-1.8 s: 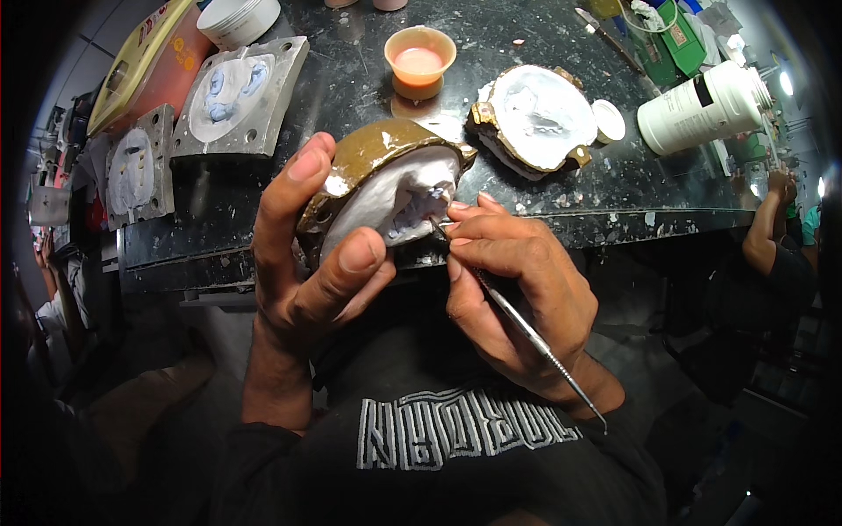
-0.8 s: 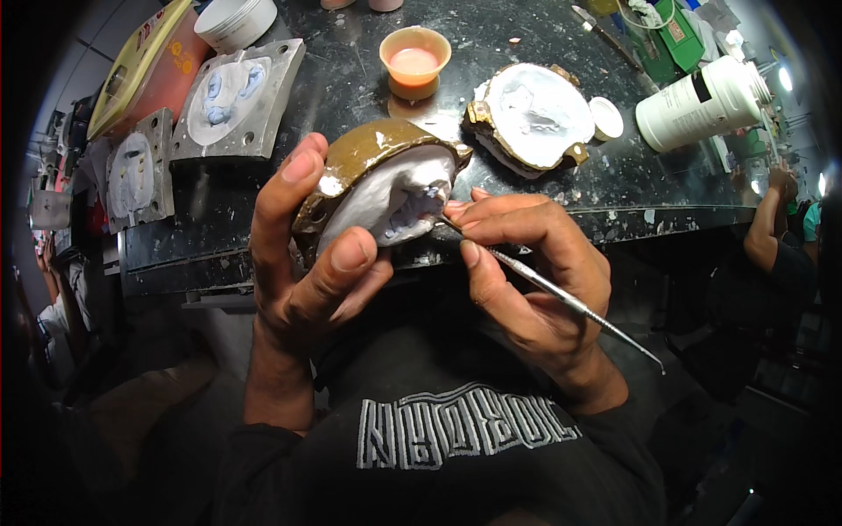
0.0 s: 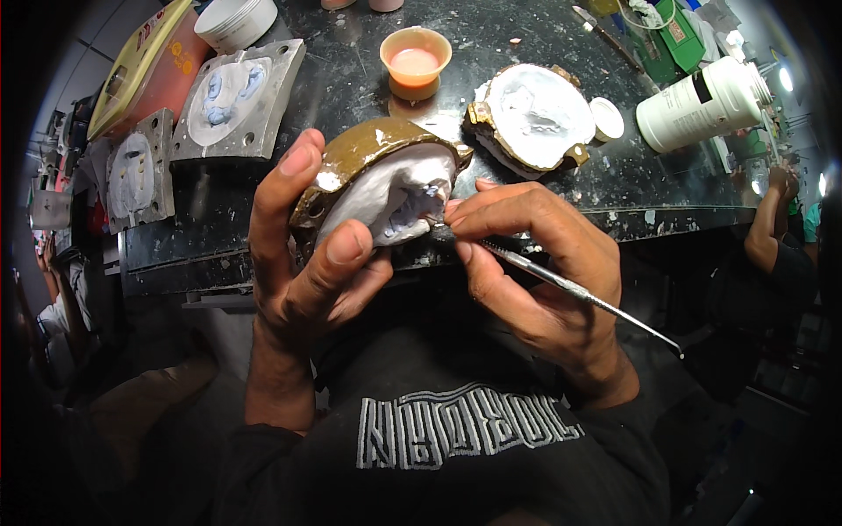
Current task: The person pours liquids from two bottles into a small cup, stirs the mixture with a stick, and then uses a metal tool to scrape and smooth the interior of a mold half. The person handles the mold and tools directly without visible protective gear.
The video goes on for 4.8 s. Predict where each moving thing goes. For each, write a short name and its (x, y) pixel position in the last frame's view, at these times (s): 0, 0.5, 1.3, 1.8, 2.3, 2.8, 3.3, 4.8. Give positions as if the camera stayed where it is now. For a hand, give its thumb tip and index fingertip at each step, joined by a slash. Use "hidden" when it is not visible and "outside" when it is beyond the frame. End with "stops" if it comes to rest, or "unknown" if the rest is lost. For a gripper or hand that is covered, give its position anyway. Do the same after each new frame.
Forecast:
brass mold half with white plaster and teeth impression: (382, 185) (381, 185) (382, 187) (386, 187) (368, 187) (378, 190) (366, 212) (328, 235)
thin metal dental carving tool: (559, 281) (568, 275) (579, 272) (575, 270) (667, 327) (695, 263) (640, 219) (514, 291)
left hand: (400, 256)/(359, 229) (398, 255)/(361, 225) (381, 242)/(383, 235) (379, 240)/(382, 235) (372, 245)/(283, 156) (386, 259)/(248, 102) (390, 287)/(225, 110) (387, 333)/(224, 109)
right hand: (472, 256)/(468, 238) (475, 249)/(474, 235) (476, 254)/(478, 244) (480, 250)/(473, 236) (560, 316)/(513, 313) (707, 285)/(606, 228) (634, 151)/(622, 123) (457, 253)/(417, 224)

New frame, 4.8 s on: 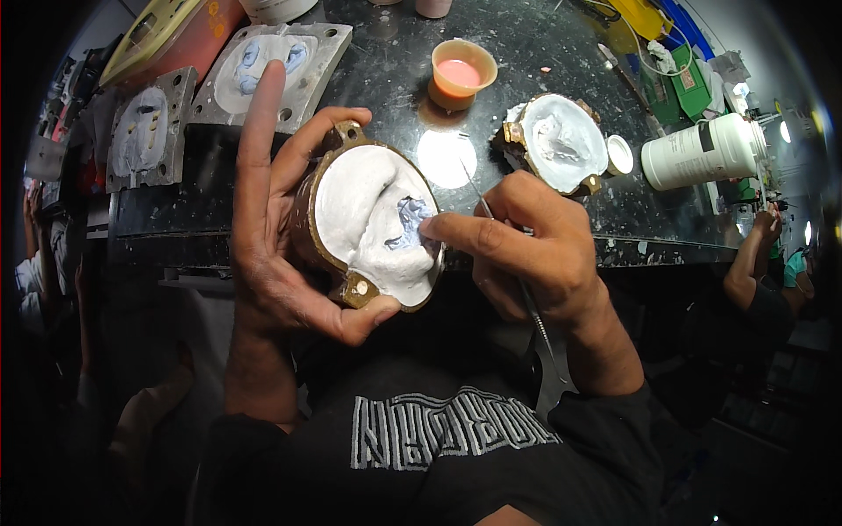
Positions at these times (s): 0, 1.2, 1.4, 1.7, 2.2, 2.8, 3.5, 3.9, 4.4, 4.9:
brass mold half with white plaster and teeth impression: (372, 225) (404, 243) (399, 239) (331, 235) (361, 226) (382, 220) (403, 220) (403, 221) (408, 227) (414, 230)
thin metal dental carving tool: (529, 300) (519, 345) (574, 366) (666, 282) (643, 237) (538, 301) (608, 309) (558, 273) (578, 258) (582, 275)
left hand: (418, 328)/(272, 76) (370, 408)/(325, 205) (424, 324)/(332, 200) (323, 317)/(220, 105) (277, 124)/(421, 165) (343, 111)/(430, 172) (373, 108)/(434, 159) (384, 131)/(430, 132) (393, 233)/(429, 131) (391, 222)/(432, 128)
right hand: (476, 260)/(450, 227) (489, 294)/(470, 260) (556, 292)/(540, 252) (676, 211)/(668, 174) (641, 178)/(635, 152) (488, 252)/(446, 233) (553, 232)/(529, 196) (509, 271)/(506, 237) (498, 264)/(496, 240) (491, 269)/(497, 249)

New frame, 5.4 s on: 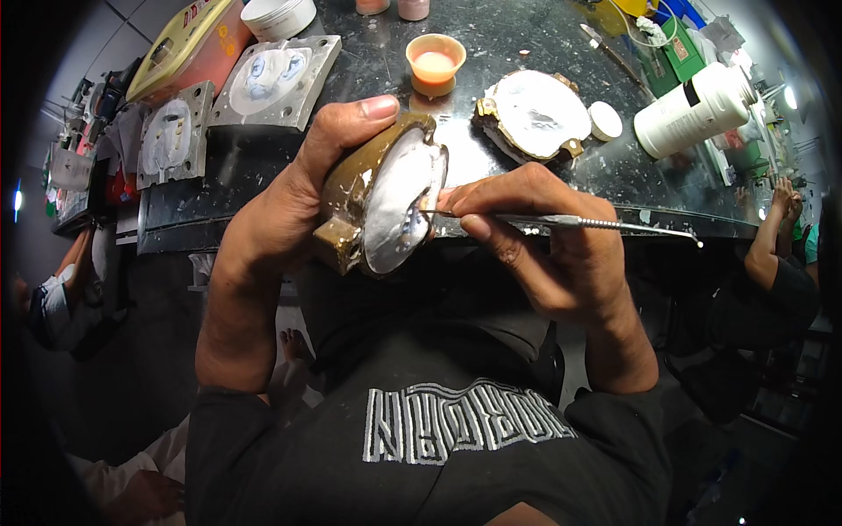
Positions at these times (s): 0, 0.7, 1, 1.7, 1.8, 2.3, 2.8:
brass mold half with white plaster and teeth impression: (388, 195) (386, 193) (382, 191) (383, 189) (385, 189) (383, 194) (354, 164)
thin metal dental carving tool: (563, 221) (639, 183) (446, 266) (552, 220) (561, 218) (549, 240) (558, 3)
left hand: (376, 216)/(393, 127) (368, 185)/(393, 119) (332, 125)/(374, 122) (348, 111)/(382, 121) (348, 96)/(401, 119) (351, 101)/(403, 130) (303, 160)/(351, 101)
right hand: (470, 229)/(469, 210) (604, 182)/(556, 184) (479, 262)/(450, 241) (492, 209)/(485, 183) (494, 214)/(488, 186) (492, 223)/(478, 197) (565, 22)/(567, 30)

